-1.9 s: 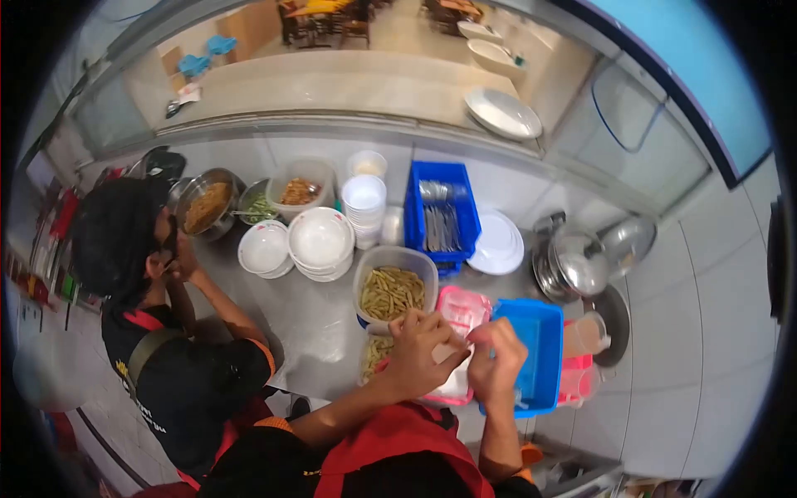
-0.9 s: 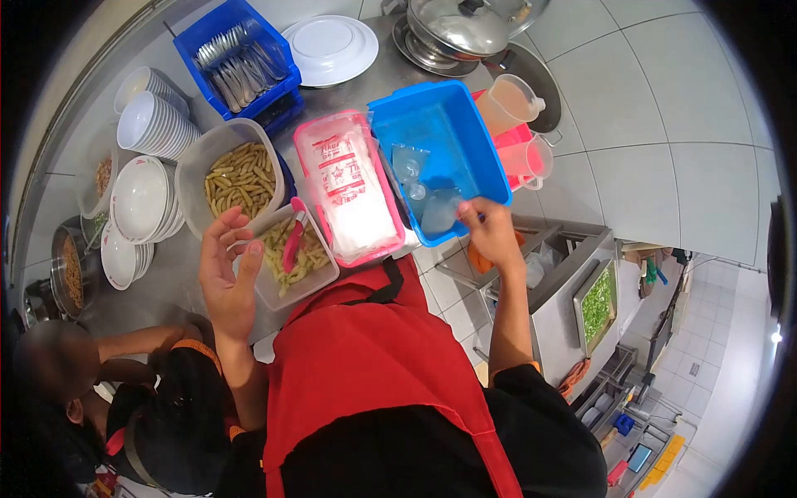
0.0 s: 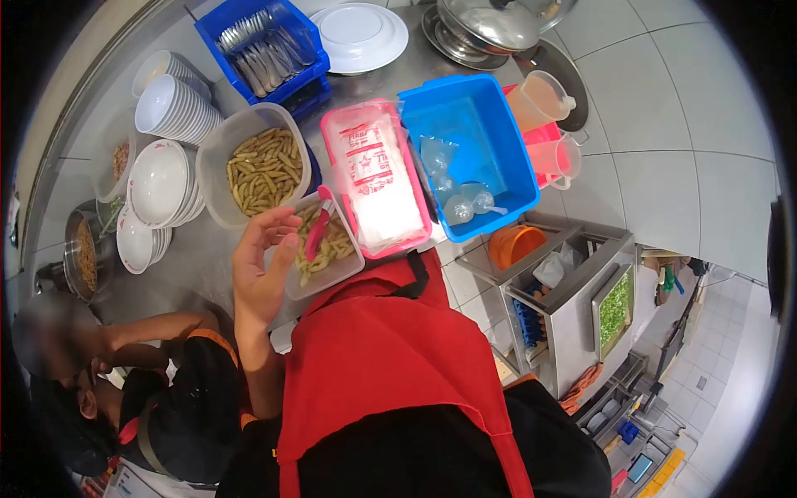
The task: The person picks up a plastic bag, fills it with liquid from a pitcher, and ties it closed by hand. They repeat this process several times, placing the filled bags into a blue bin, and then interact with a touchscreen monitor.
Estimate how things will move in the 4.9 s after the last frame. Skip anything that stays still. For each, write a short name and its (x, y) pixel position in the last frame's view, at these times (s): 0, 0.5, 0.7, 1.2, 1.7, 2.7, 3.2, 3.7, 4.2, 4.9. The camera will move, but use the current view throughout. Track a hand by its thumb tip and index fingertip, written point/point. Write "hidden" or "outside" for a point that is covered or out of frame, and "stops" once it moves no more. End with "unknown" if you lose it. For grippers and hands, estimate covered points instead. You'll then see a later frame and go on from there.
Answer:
small clear plastic bag: hidden hidden hidden hidden hidden (442, 195) (541, 171) (436, 174) (425, 162) (496, 147)
folded clear plastic bag: hidden hidden hidden hidden hidden (372, 192) (378, 183) (387, 182) (382, 184) (393, 190)
right hand: (427, 294)/(430, 291) (432, 269)/(430, 256) (384, 210)/(390, 195) (374, 200)/(392, 153) (382, 203)/(392, 162) (453, 188)/(443, 187) (560, 176)/(559, 161) (464, 198)/(452, 182) (445, 150)/(413, 152) (513, 140)/(507, 130)

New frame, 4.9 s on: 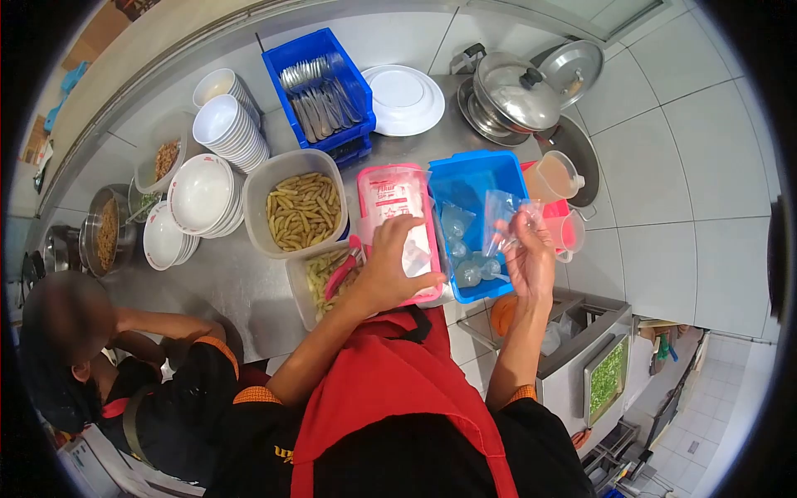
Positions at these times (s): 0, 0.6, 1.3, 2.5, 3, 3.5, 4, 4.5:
small clear plastic bag: (508, 222) (491, 235) (461, 233) (429, 251) (419, 263) (422, 253) (422, 260) (408, 238)
folded clear plastic bag: (415, 249) (380, 234) (380, 234) (380, 234) (380, 234) (380, 234) hidden hidden
left hand: (433, 269)/(420, 224) (417, 240)/(429, 236) (367, 225)/(352, 218) (430, 267)/(432, 257) (414, 260)/(413, 255) (419, 267)/(408, 254) (407, 257)/(405, 251) (394, 238)/(400, 242)
right hand: (523, 216)/(519, 208) (492, 233)/(494, 212) (513, 228)/(513, 229) (419, 261)/(442, 264) (420, 254)/(428, 255) (435, 245)/(443, 227) (436, 259)/(451, 237) (411, 254)/(421, 213)

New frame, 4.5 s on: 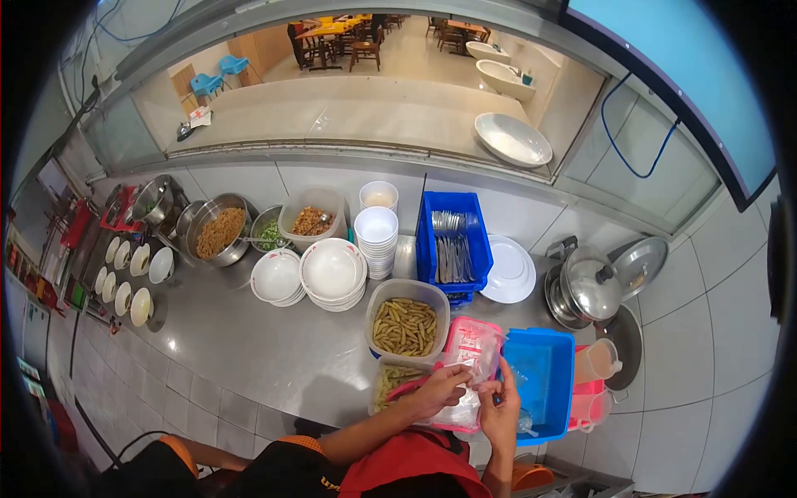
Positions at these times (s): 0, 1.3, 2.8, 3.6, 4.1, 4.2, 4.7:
small clear plastic bag: (481, 377) (482, 385) (486, 381) (478, 392) (488, 401) stops
left hand: (469, 374)/(472, 378) (468, 378)/(471, 382) (472, 391)/(468, 383) (465, 390)/(468, 384) (478, 406)/(478, 405) (474, 400)/(475, 399) (478, 396)/(486, 390)
right hand: (479, 388)/(497, 362) (501, 381)/(506, 360) (490, 386)/(498, 375) (478, 402)/(477, 395) (488, 408)/(490, 402) (485, 408)/(486, 401) (487, 400)/(489, 397)

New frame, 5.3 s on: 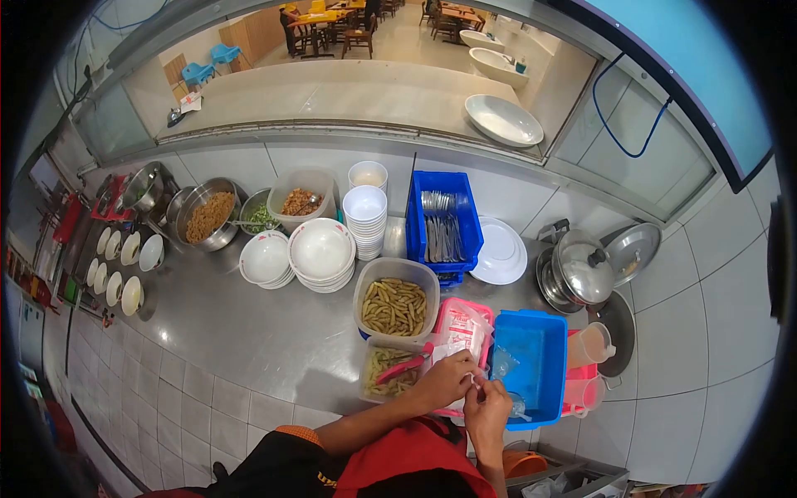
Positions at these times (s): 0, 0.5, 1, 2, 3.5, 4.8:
small clear plastic bag: (476, 380) (481, 392) (482, 392) (487, 390) (482, 398) (491, 425)
left hand: (469, 379)/(478, 373) (472, 384)/(481, 381) (471, 386)/(482, 384) (473, 393)/(480, 386) (474, 388)/(482, 388) (486, 418)/(493, 420)
right hand: (474, 390)/(478, 380) outside outside outside unknown

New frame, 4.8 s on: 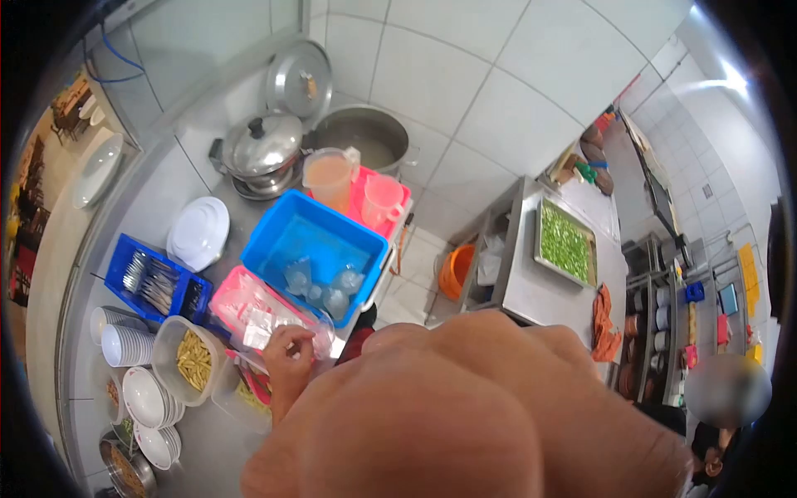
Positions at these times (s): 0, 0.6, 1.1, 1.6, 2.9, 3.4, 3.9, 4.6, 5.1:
small clear plastic bag: (320, 339) hidden hidden hidden (297, 230) (294, 227) (307, 204) (308, 212) (310, 215)
left hand: (310, 341)/(312, 336) (269, 340)/(268, 336) (276, 330)/(271, 321) (279, 324)/(276, 319) (293, 241)/(292, 233) (288, 236)/(287, 227) (299, 211)/(296, 202) stops

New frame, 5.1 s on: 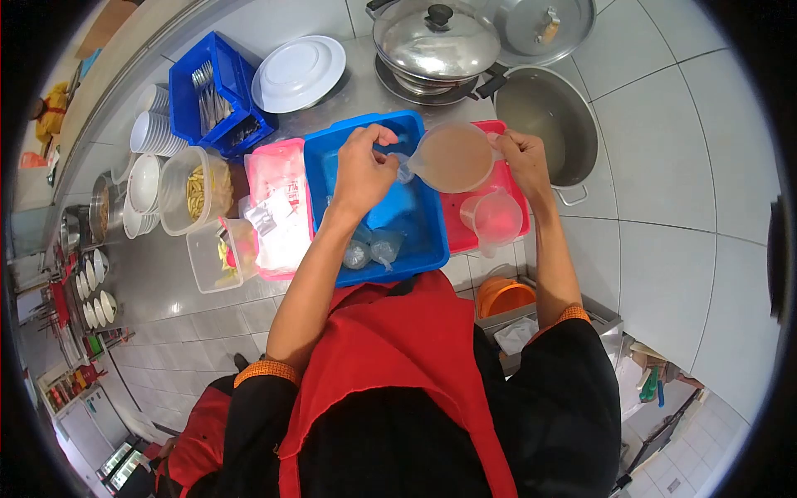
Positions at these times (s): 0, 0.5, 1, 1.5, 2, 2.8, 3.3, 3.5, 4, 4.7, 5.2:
small clear plastic bag: (401, 168) (401, 169) (399, 171) (400, 174) (401, 175) (402, 177) (404, 172) (406, 175) (395, 188) (391, 200) (401, 194)
translucent plastic pitcher of broth: (455, 157) (452, 157) (453, 156) (454, 156) (455, 155) (454, 155) (471, 152) (471, 153) (479, 145) stops
left hand: (392, 157)/(392, 142) (393, 159)/(393, 145) (391, 161)/(392, 145) (393, 163)/(393, 147) (393, 166)/(395, 147) (394, 164)/(396, 147) (398, 165)/(395, 149) (398, 168)/(395, 151) (389, 173)/(382, 154) (383, 188)/(379, 179) (389, 188)/(398, 180)
right hand: (493, 137)/(508, 160) (489, 136)/(513, 159) (492, 136)/(511, 158) (493, 135)/(511, 158) (492, 134)/(508, 155) (491, 133)/(493, 149) (513, 136)/(501, 141) (509, 129)/(501, 136) (398, 169)/(393, 161) (398, 178)/(396, 176) (409, 171)/(405, 169)

